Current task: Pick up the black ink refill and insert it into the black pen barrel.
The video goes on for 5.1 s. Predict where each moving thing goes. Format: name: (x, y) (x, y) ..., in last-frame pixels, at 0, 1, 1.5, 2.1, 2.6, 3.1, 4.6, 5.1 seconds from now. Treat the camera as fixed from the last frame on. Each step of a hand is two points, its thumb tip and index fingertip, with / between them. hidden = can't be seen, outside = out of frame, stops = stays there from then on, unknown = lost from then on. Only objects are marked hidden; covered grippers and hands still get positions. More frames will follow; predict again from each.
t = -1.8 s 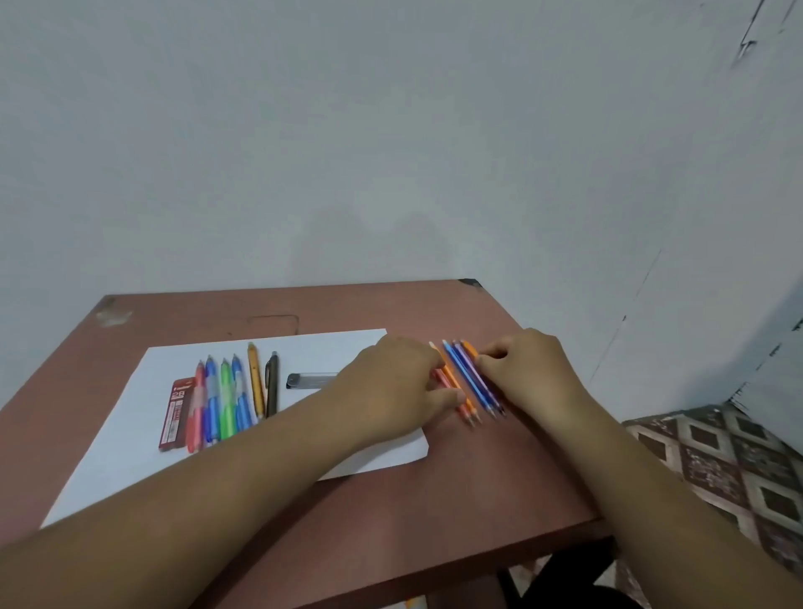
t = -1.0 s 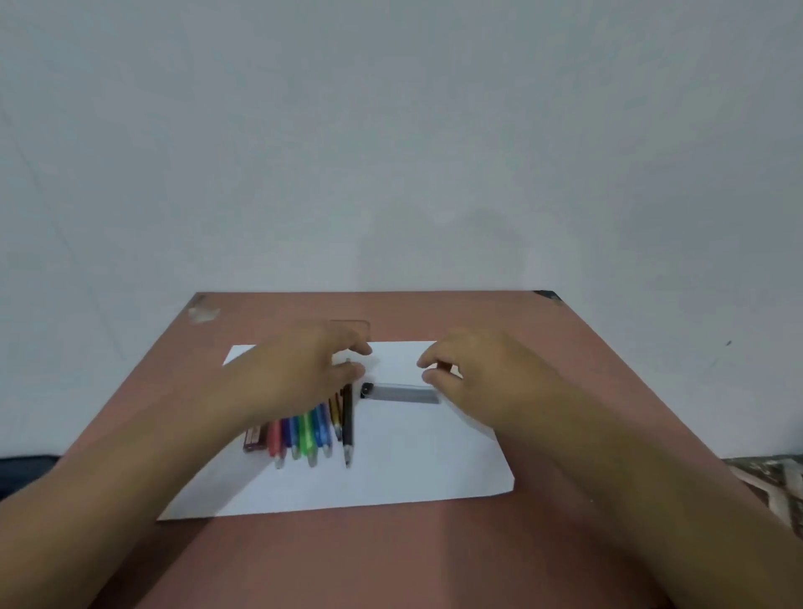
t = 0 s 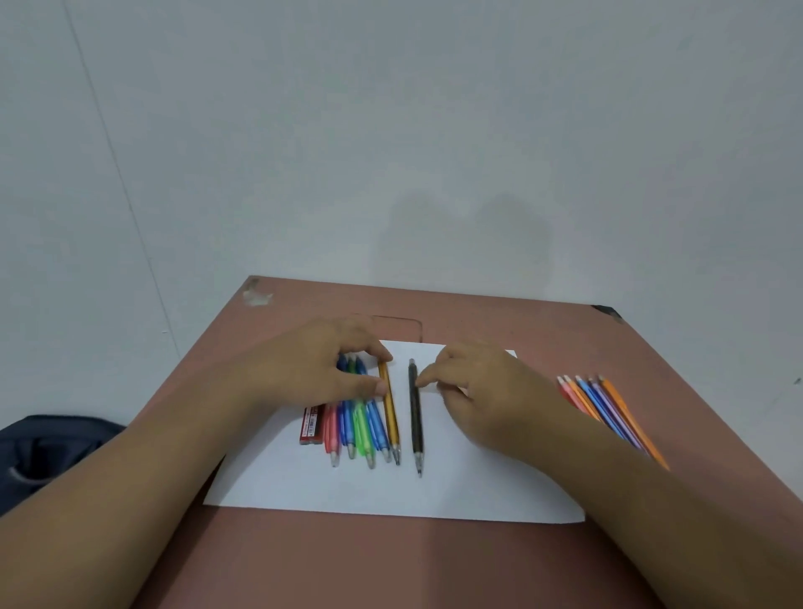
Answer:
black mechanical pencil: (415, 417) (425, 361) (479, 358) (477, 369) (474, 366) (462, 343) (432, 345) (436, 345)
left hand: (391, 384)/(394, 357) (391, 334)/(400, 335) (400, 354)/(415, 354) (403, 356)/(417, 349) (406, 352)/(419, 346) (423, 330)/(432, 324) (387, 332)/(396, 333) (388, 327)/(398, 328)
right hand: (440, 377)/(407, 375) (441, 370)/(429, 366) (476, 363)/(468, 361) (480, 369)/(461, 369) (475, 367)/(458, 368) (458, 347)/(449, 340) (452, 346)/(441, 325) (478, 374)/(476, 376)

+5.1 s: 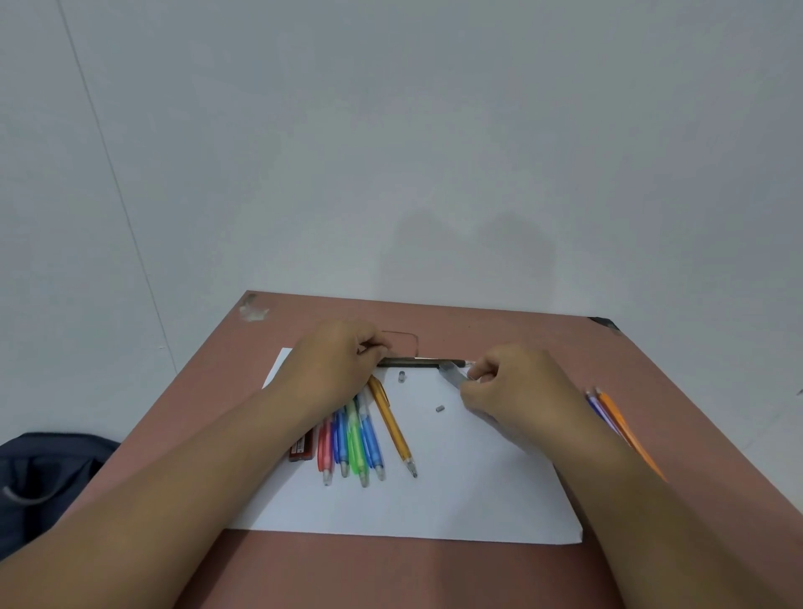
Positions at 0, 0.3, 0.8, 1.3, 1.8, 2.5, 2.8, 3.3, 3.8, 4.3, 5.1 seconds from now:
clear lead refill case with black lid: (460, 379) (428, 353) (425, 352) (444, 358) (436, 358) (438, 353) (443, 349) (438, 356) (442, 349) stops
left hand: (384, 342)/(393, 343) (410, 350)/(425, 329) (408, 340)/(421, 325) (401, 332)/(424, 333) (410, 356)/(424, 364) (403, 347)/(419, 359) (404, 346)/(420, 359) (400, 341)/(419, 358) stops
right hand: (474, 389)/(472, 391) (436, 368)/(433, 356) (432, 373)/(428, 354) (442, 373)/(421, 346) (459, 362)/(429, 341) (462, 361)/(421, 321) (466, 358)/(433, 290) (471, 363)/(420, 319) (475, 368)/(423, 316) (468, 368)/(412, 315) (457, 357)/(423, 311)

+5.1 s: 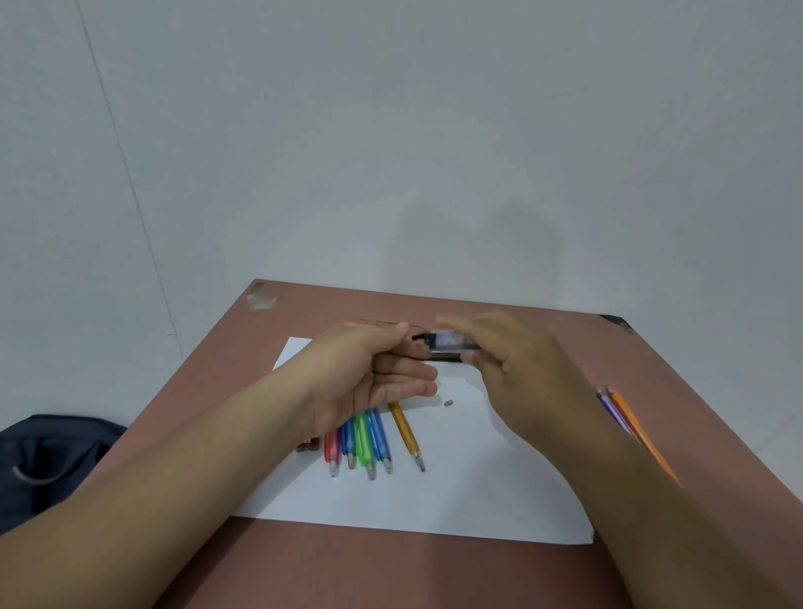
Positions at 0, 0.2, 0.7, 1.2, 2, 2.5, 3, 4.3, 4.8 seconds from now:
clear lead refill case with black lid: (453, 340) (458, 335) (461, 336) (466, 334) (469, 333) (468, 333) (467, 337) stops
thin graphite lead: hidden hidden hidden (421, 329) (418, 327) (416, 321) (403, 310) (406, 302) (386, 285)
left hand: (408, 331)/(426, 357) (403, 332)/(426, 354) (421, 341)/(421, 346) (407, 332)/(415, 337) (394, 317)/(404, 322) (388, 304)/(400, 313) (367, 287)/(379, 296) (372, 283)/(381, 292) (348, 271)/(363, 277)
right hand: (468, 351)/(435, 303) (467, 345)/(447, 288) (466, 348)/(447, 292) (469, 346)/(456, 289) (466, 347)/(458, 295) (464, 345)/(455, 304) (463, 348)/(446, 326) (451, 347)/(454, 324) (450, 356)/(452, 324)

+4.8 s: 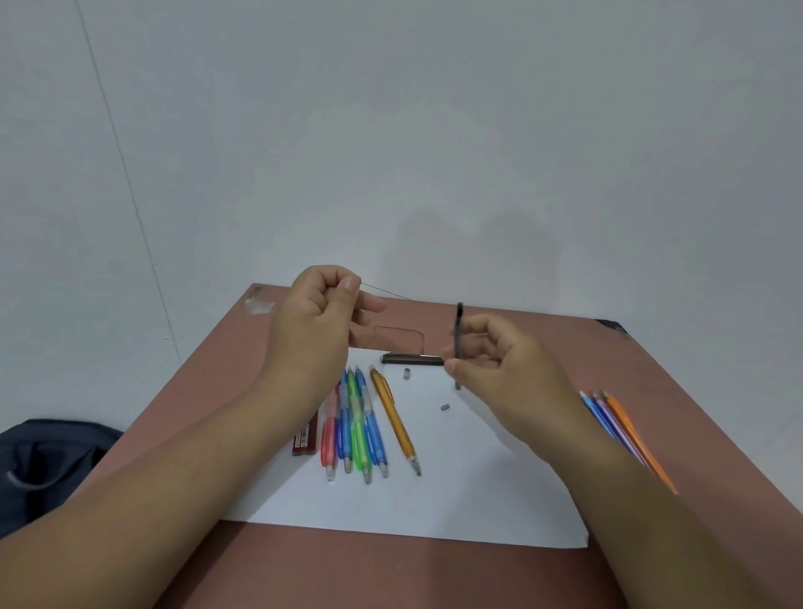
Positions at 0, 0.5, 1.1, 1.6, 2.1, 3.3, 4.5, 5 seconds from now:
black mechanical pencil: (428, 360) (428, 360) (428, 360) (428, 360) (428, 360) (401, 304) (403, 313) (407, 320)
clear lead refill case with black lid: (458, 347) (466, 355) (472, 364) (461, 388) (485, 391) stops
thin graphite lead: (383, 290) (381, 291) (378, 295) (396, 316) (433, 343) hidden (446, 322) (446, 324)
left hand: (346, 276)/(360, 283) (348, 279)/(360, 282) (348, 281)/(361, 285) (374, 295)/(382, 305) (426, 328)/(431, 341) (383, 285)/(379, 291) (424, 322)/(418, 302) (434, 330)/(429, 307)
right hand: (447, 360)/(449, 329) (453, 362)/(460, 309) (458, 367)/(455, 325) (461, 383)/(450, 361) (440, 354)/(438, 354) (480, 334)/(472, 338) (468, 334)/(467, 316) (467, 331)/(462, 313)

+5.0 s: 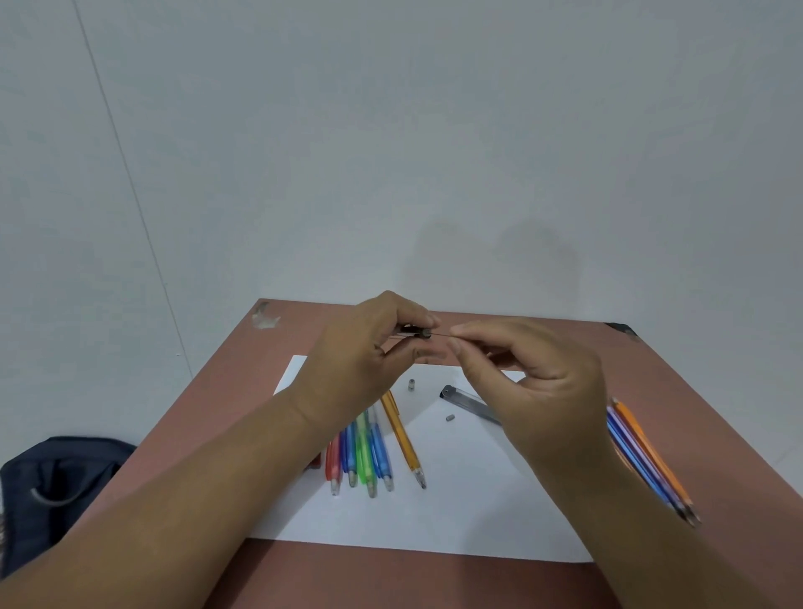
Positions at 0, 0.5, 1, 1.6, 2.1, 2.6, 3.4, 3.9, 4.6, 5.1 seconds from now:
black mechanical pencil: (404, 331) (413, 340) (400, 312) (381, 313) (406, 346) (415, 347) (414, 352) (385, 338) (395, 342) (407, 347)
small gray pencil eraser: (449, 418) (449, 418) (449, 418) (447, 382) (444, 348) (446, 347) (441, 352) (409, 338) hidden hidden
small silver pencil cap: (412, 384) (412, 384) (412, 384) (412, 384) (412, 384) (412, 384) (412, 384) (412, 384) (427, 343) (436, 345)
left hand: (433, 341)/(428, 318) (447, 347)/(438, 324) (424, 319)/(416, 301) (397, 315)/(404, 297) (426, 355)/(436, 331) (432, 356)/(441, 333) (427, 361)/(439, 341) (390, 335)/(402, 332) (413, 345)/(422, 336) (423, 351)/(435, 336)
right hand: (463, 342)/(458, 324) (456, 344)/(450, 324) (468, 338)/(461, 315) (471, 407)/(459, 417) (461, 354)/(450, 347) (460, 354)/(448, 349) (451, 349)/(447, 337) (414, 378)/(402, 366) (439, 346)/(427, 339) (443, 344)/(431, 341)

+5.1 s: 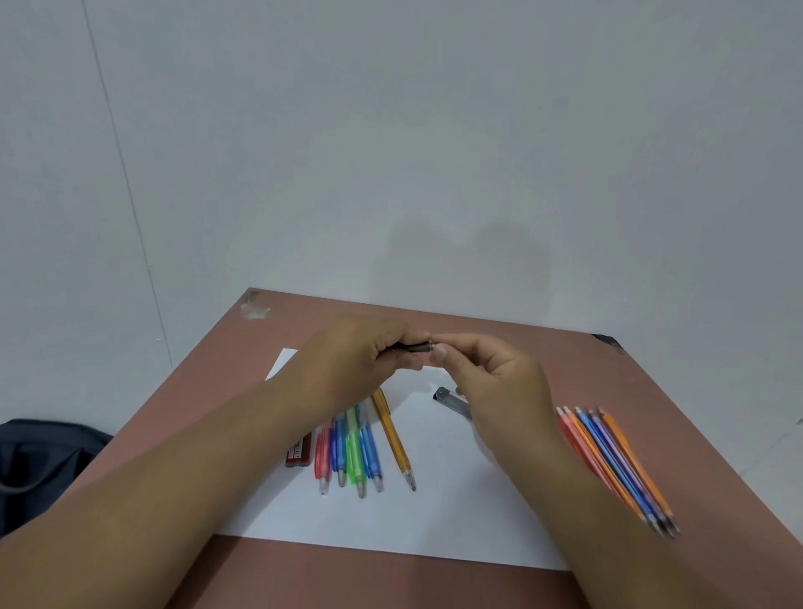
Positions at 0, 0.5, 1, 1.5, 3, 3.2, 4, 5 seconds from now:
black mechanical pencil: (405, 348) (434, 340) (504, 349) (496, 350) (521, 363) (522, 362) stops
small silver pencil cap: (435, 348) (487, 322) (512, 309) (538, 295) hidden (591, 333) (600, 336) hidden
left hand: (420, 352)/(431, 338) (428, 354)/(437, 326) (446, 335)/(470, 393) (460, 395)/(469, 403) (446, 331)/(468, 404) (447, 330)/(468, 404) (445, 326)/(471, 395) (461, 385)/(468, 388)
right hand: (441, 347)/(430, 343) (473, 320)/(466, 328) (545, 300)/(551, 288) (518, 309)/(536, 283) (578, 328)/(568, 346) (580, 327)/(568, 346) (589, 330)/(577, 347) (581, 333)/(581, 348)

